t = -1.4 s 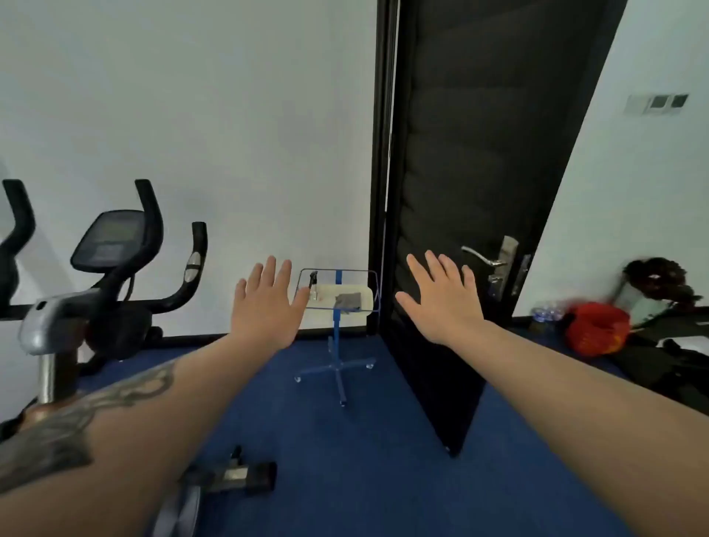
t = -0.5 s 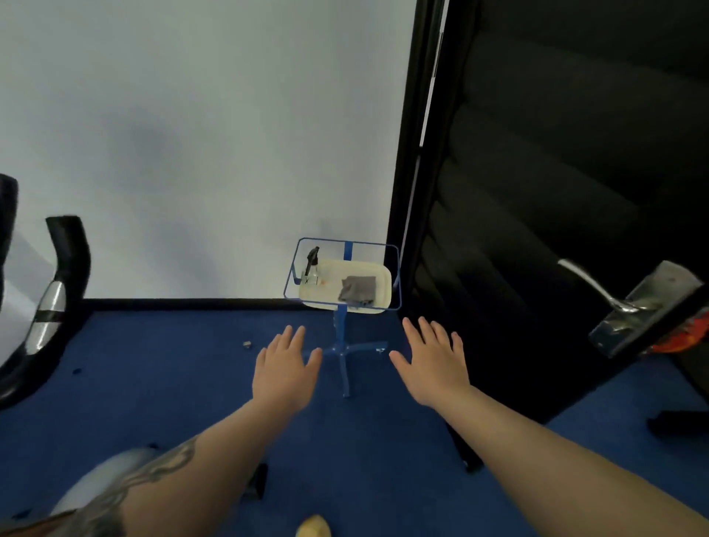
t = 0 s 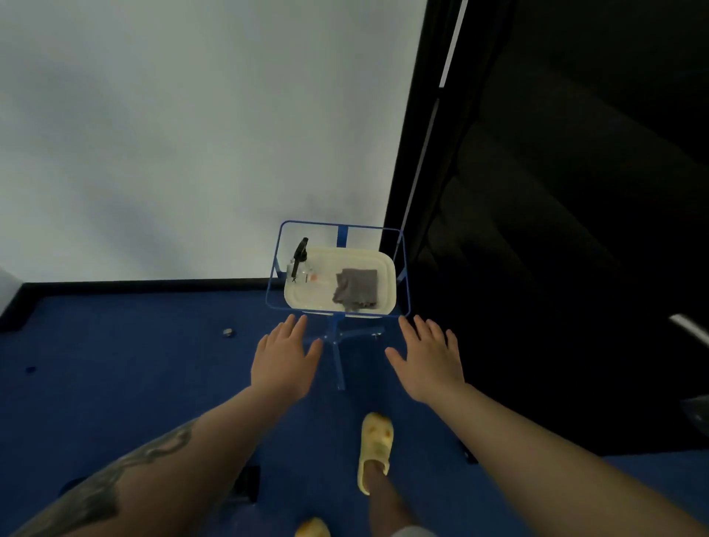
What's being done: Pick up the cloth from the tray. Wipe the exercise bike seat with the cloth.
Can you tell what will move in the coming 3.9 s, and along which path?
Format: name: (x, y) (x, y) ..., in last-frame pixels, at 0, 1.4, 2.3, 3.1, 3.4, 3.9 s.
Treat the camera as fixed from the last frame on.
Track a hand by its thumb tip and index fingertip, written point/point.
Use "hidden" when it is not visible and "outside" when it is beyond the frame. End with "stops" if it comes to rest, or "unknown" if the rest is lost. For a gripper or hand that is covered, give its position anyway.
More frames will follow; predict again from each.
gray cloth: (357, 288) (352, 284) (351, 284) (339, 235) (307, 239) (252, 362)
left hand: (319, 336)/(302, 309) (337, 281)/(330, 273) (335, 280)/(329, 271) (310, 238)/(304, 230) (271, 258)/(257, 249) (203, 448)/(173, 453)
right hand: (389, 342)/(404, 310) (356, 292)/(361, 274) (367, 286)/(362, 283) (349, 231)/(341, 227) (316, 233)/(310, 229) (245, 345)/(244, 347)

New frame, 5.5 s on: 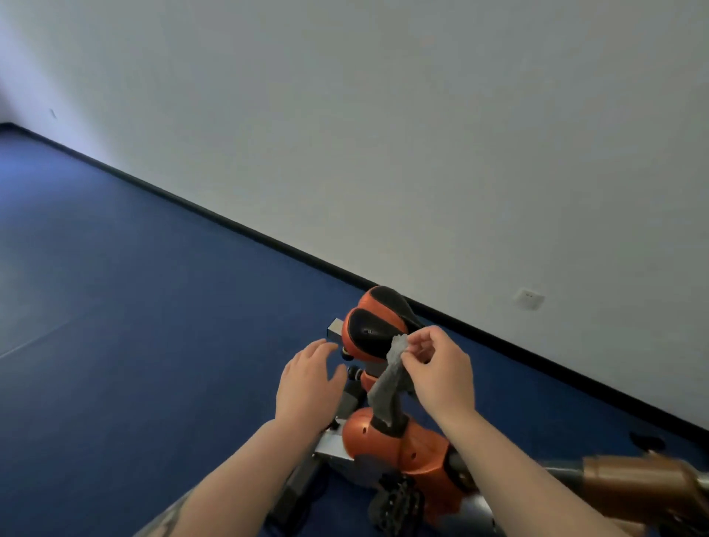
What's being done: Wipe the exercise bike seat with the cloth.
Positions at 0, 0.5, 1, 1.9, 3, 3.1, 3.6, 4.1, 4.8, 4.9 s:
gray cloth: (389, 382) (347, 336) (372, 328) (391, 327) (432, 354) (418, 347) (415, 342) (408, 337) (382, 323) (381, 321)
left hand: (341, 361)/(337, 339) (327, 317)/(332, 302) (334, 310)/(343, 296) (360, 300)/(370, 290) (377, 309)/(378, 290) (375, 310)/(377, 290) (370, 310)/(363, 290) (369, 309)/(361, 290) (361, 304)/(362, 293) (361, 306)/(359, 292)
right hand: (406, 353)/(406, 346) (360, 305)/(357, 303) (345, 324)/(359, 302) (359, 315)/(369, 296) (445, 326)/(440, 346) (430, 316)/(428, 334) (420, 308)/(419, 326) (412, 312)/(419, 311) (381, 279)/(377, 282) (374, 288)/(369, 280)

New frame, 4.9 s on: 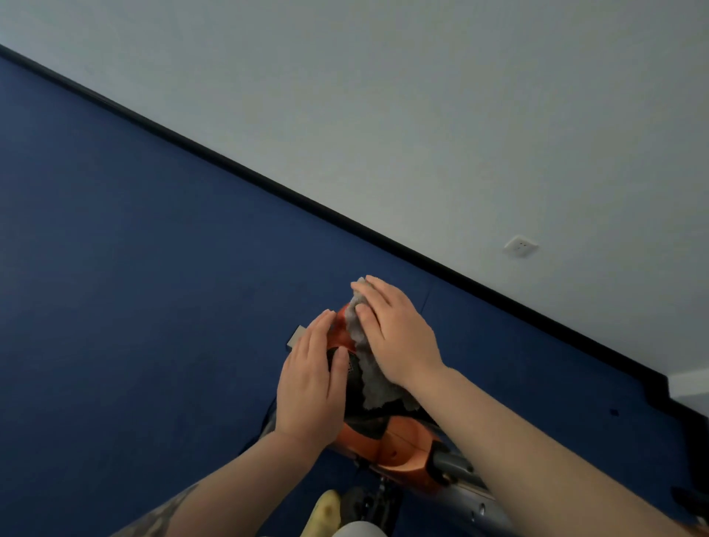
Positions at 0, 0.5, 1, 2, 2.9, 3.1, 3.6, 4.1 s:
gray cloth: (371, 357) (363, 354) (418, 384) (446, 395) (434, 404) (367, 385) (366, 379) (382, 387)
left hand: (341, 346)/(336, 312) (329, 364)/(318, 325) (370, 325)/(378, 289) (369, 328)/(384, 297) (365, 328)/(395, 302) (362, 325)/(396, 303) (360, 320)/(396, 301) (358, 322)/(394, 306)
right hand: (361, 303)/(350, 282) (326, 307)/(333, 318) (428, 348)/(427, 330) (481, 392)/(508, 398) (427, 386)/(466, 436) (358, 367)/(403, 412) (339, 354)/(391, 402) (376, 370)/(416, 417)

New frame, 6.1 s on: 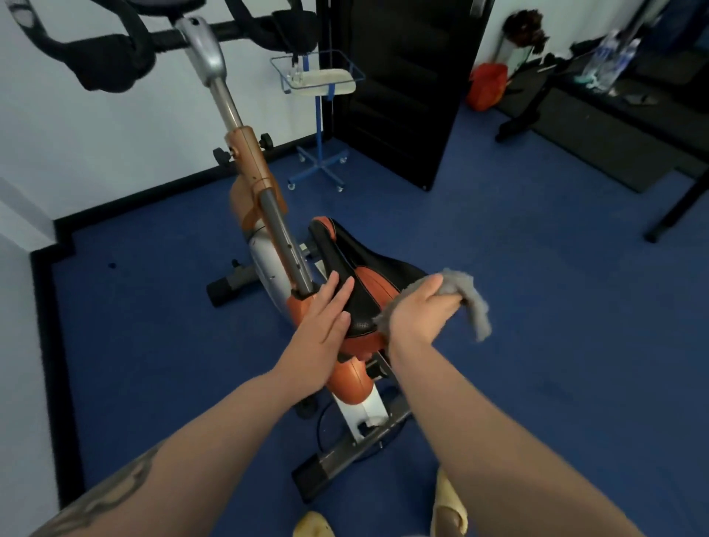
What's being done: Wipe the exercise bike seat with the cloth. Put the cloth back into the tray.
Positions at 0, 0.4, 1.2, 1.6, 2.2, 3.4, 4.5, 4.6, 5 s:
gray cloth: (449, 290) (401, 278) (406, 298) (422, 291) (470, 246) (559, 243) (533, 126) (519, 108) (475, 66)
left hand: (347, 310)/(351, 276) (349, 308)/(354, 275) (370, 298)/(349, 280) (400, 283)/(388, 268) (418, 250)/(424, 258) (501, 221)/(497, 217) (469, 137)/(467, 142) (458, 124)/(457, 130) (426, 70)/(425, 77)
right hand: (433, 276)/(448, 279) (409, 272)/(431, 257) (439, 267)/(440, 247) (439, 271)/(441, 274) (486, 183)/(498, 192) (575, 222)/(581, 228) (532, 102)/(531, 109) (518, 87)/(517, 95) (473, 45)/(471, 50)

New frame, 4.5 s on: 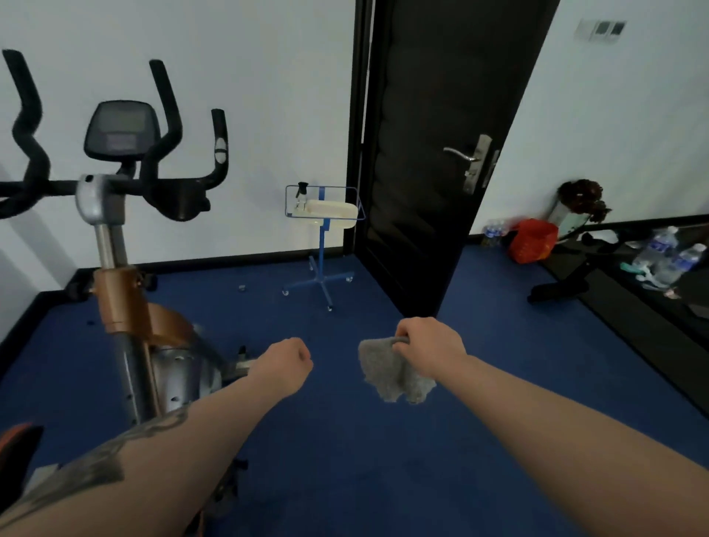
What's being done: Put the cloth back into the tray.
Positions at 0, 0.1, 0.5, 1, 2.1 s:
gray cloth: (392, 370) (391, 337) (389, 260) (387, 183) (342, 179)
left hand: (305, 358)/(308, 361) (311, 333)/(314, 337) (330, 252)/(332, 257) (330, 163)/(328, 167) (309, 169)/(308, 172)
right hand: (397, 339)/(398, 345) (394, 310)/(395, 318) (392, 238)/(391, 241) (387, 165)/(387, 169) (342, 173)/(344, 177)

